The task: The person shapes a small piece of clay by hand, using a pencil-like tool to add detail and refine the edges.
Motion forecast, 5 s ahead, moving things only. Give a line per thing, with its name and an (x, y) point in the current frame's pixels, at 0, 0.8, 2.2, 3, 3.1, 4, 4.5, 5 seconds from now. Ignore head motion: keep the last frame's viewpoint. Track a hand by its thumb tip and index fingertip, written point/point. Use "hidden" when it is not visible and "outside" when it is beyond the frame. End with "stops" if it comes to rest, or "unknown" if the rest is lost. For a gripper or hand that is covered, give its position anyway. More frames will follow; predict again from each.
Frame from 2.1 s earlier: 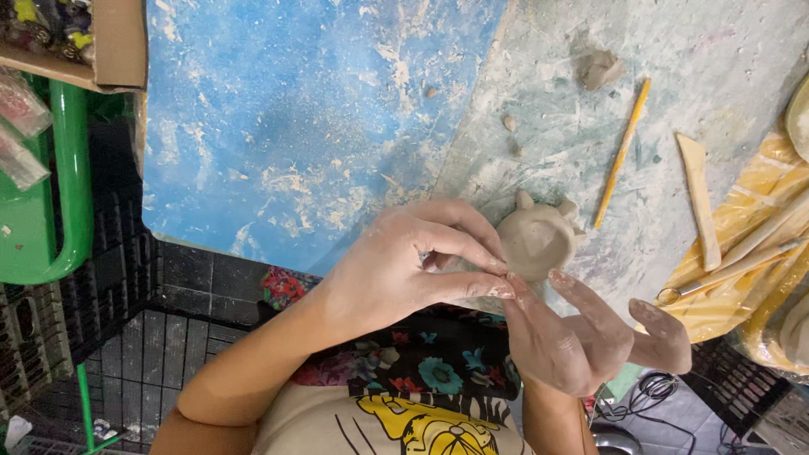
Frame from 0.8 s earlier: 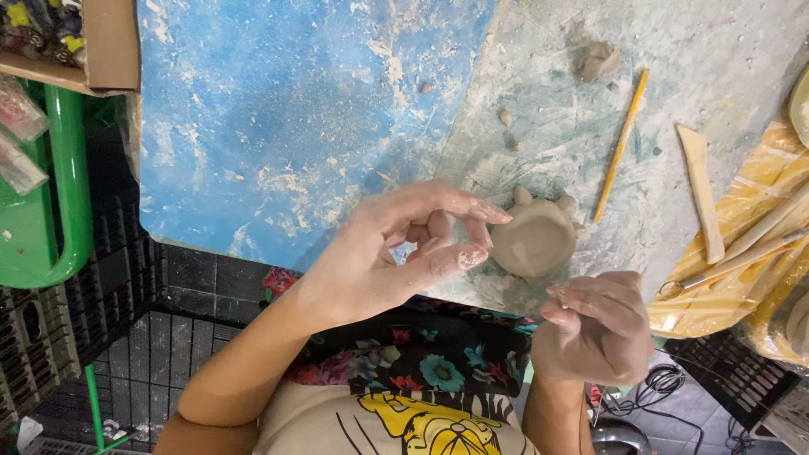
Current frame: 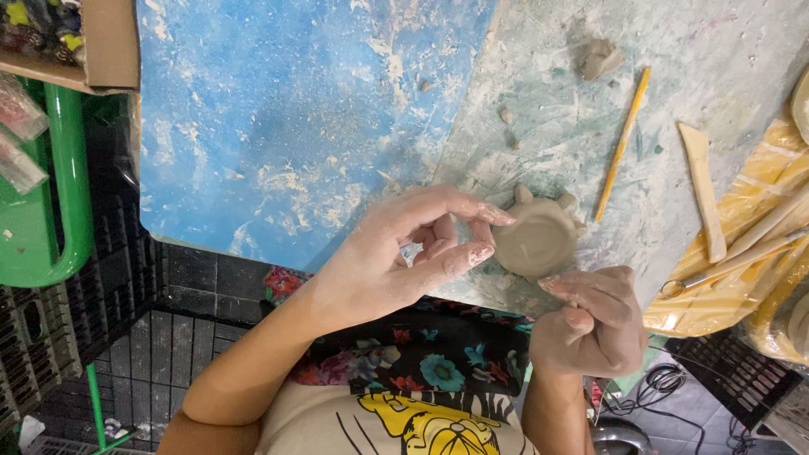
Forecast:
small pinch of grey clay: (571, 305) (520, 300) (489, 305) hidden hidden hidden hidden hidden
left hand: (477, 261)/(502, 218) (495, 294)/(499, 272) (484, 321)/(487, 306) (530, 391)/(530, 364) (574, 432)/(588, 400) (533, 281)/(533, 244) (524, 272)/(525, 238) (524, 273)/(522, 239)
right hand: (568, 312)/(574, 285) (495, 296)/(528, 284) (484, 315)/(502, 308) (485, 313)/(518, 301) (486, 314)/(504, 286) (608, 409)/(609, 370) (655, 392)/(587, 349) (623, 361)/(587, 389)

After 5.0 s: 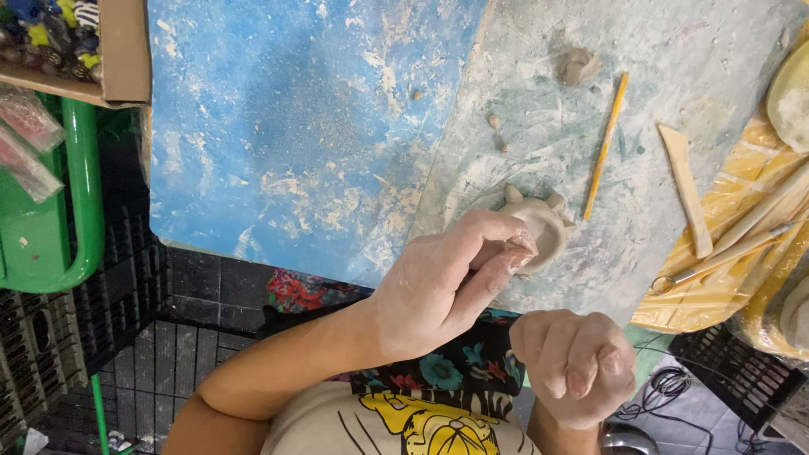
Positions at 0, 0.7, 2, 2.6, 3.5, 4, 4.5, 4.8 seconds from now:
left hand: (517, 268)/(515, 236) (493, 234)/(492, 214) (568, 453)/(586, 428) (536, 438)/(541, 423) (539, 450)/(544, 439) (541, 454)/(551, 445) (447, 359)/(445, 349) (356, 321)/(352, 305)
right hand: (616, 353)/(583, 383) (600, 331)/(580, 360) (619, 304)/(579, 326) (652, 307)/(610, 315) (711, 280)/(659, 295) (765, 277)/(714, 290) (785, 249)/(761, 254) (763, 237)/(751, 230)

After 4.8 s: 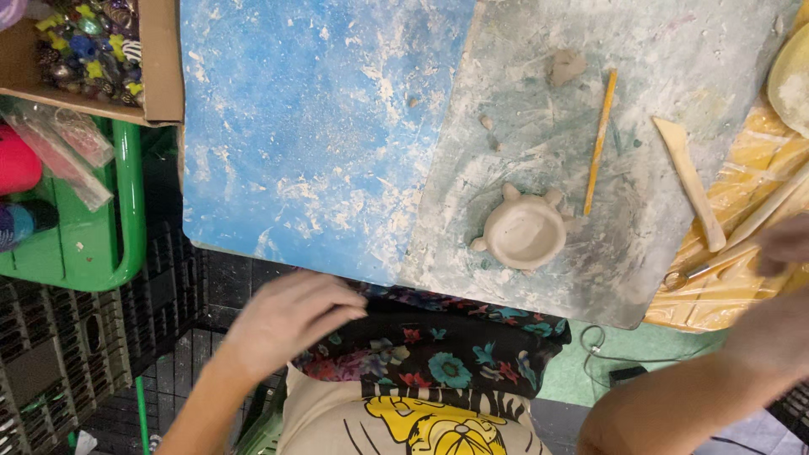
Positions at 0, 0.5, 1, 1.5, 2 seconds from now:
left hand: (361, 322)/(357, 307) (408, 317)/(418, 304) (463, 302)/(465, 285) stops
right hand: (770, 223)/(764, 217) (521, 255)/(556, 250) (472, 311)/(503, 304) (478, 310)/(487, 311) (477, 304)/(489, 308)

